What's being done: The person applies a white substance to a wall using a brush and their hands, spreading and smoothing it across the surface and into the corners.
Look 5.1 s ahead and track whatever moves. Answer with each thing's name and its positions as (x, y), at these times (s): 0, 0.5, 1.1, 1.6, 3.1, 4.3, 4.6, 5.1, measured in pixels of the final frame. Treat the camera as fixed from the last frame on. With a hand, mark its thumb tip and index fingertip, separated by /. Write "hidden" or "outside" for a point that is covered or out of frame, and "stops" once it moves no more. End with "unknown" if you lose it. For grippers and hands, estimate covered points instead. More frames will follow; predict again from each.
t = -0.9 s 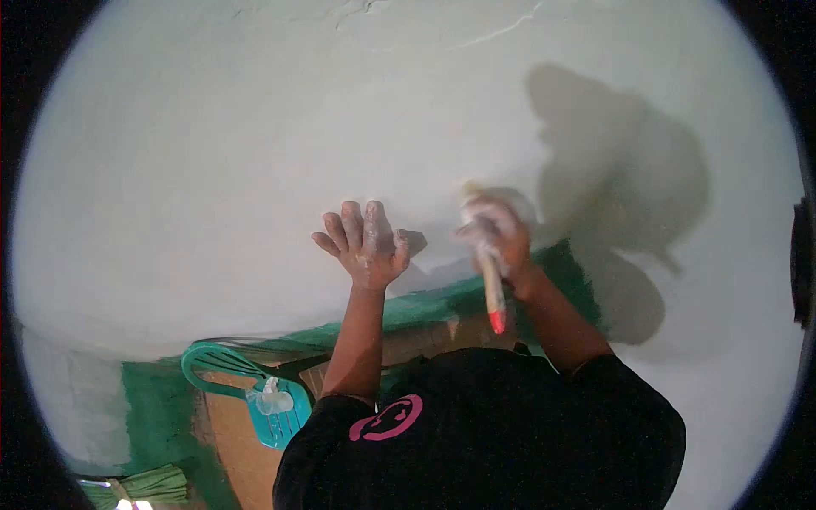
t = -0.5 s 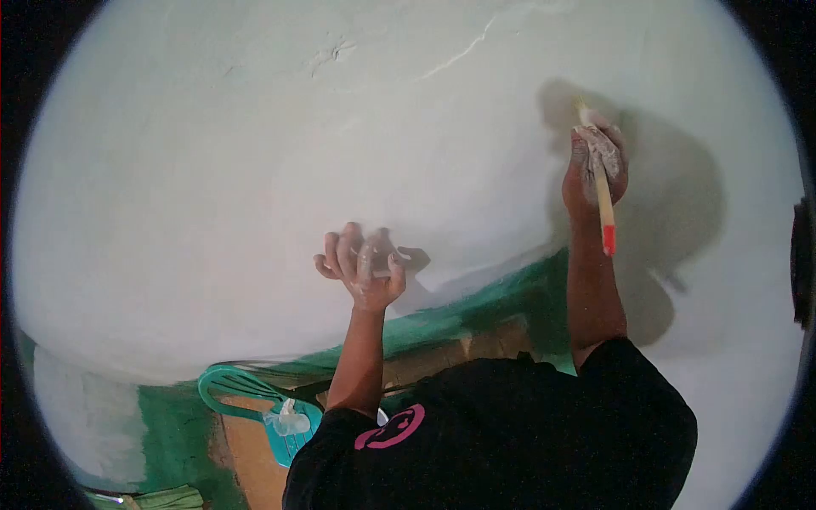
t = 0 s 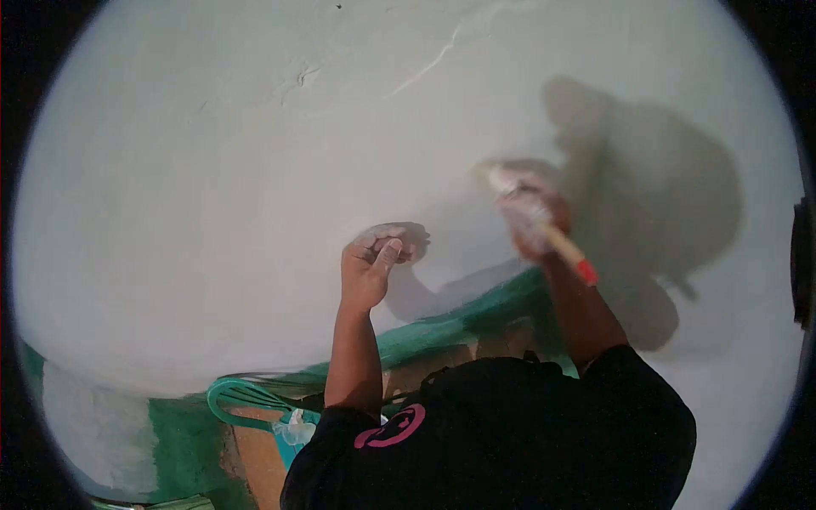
wooden paintbrush with red-tipped handle: (535, 221) (500, 273) (500, 272) (524, 253) (547, 237) (568, 265) (584, 217) (549, 237)
left hand: (401, 243)/(407, 237) (407, 234)/(413, 238) (407, 235)/(413, 239) (410, 236)/(414, 241) (426, 247)/(424, 246) (427, 244)/(429, 246) (428, 246)/(429, 249) (426, 254)/(426, 253)
right hand: (503, 209)/(500, 201) (477, 259)/(472, 247) (477, 266)/(474, 255) (504, 232)/(507, 219) (520, 220)/(516, 216) (567, 245)/(565, 241) (578, 207)/(581, 198) (538, 224)/(541, 222)

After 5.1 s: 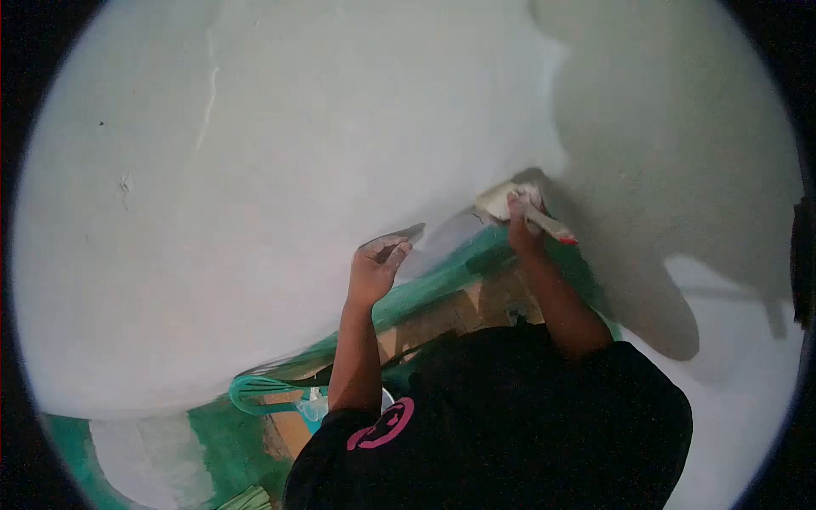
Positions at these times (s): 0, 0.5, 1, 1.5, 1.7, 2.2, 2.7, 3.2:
wooden paintbrush with red-tipped handle: (524, 209) (489, 249) (474, 256) (476, 251) (479, 249) (476, 254) (452, 269) (443, 276)
left hand: (403, 246)/(404, 243) (408, 253)/(405, 248) (413, 254)/(409, 251) (413, 259)/(412, 256) (411, 262)/(407, 256) (410, 261)/(406, 255) (418, 281)/(416, 280) (430, 272)/(435, 267)
right hand: (511, 198)/(515, 194) (477, 245)/(480, 237) (468, 247)/(466, 247) (467, 250)/(469, 246) (470, 247)/(472, 245) (467, 252)/(467, 246) (449, 272)/(445, 266) (441, 285)/(434, 273)

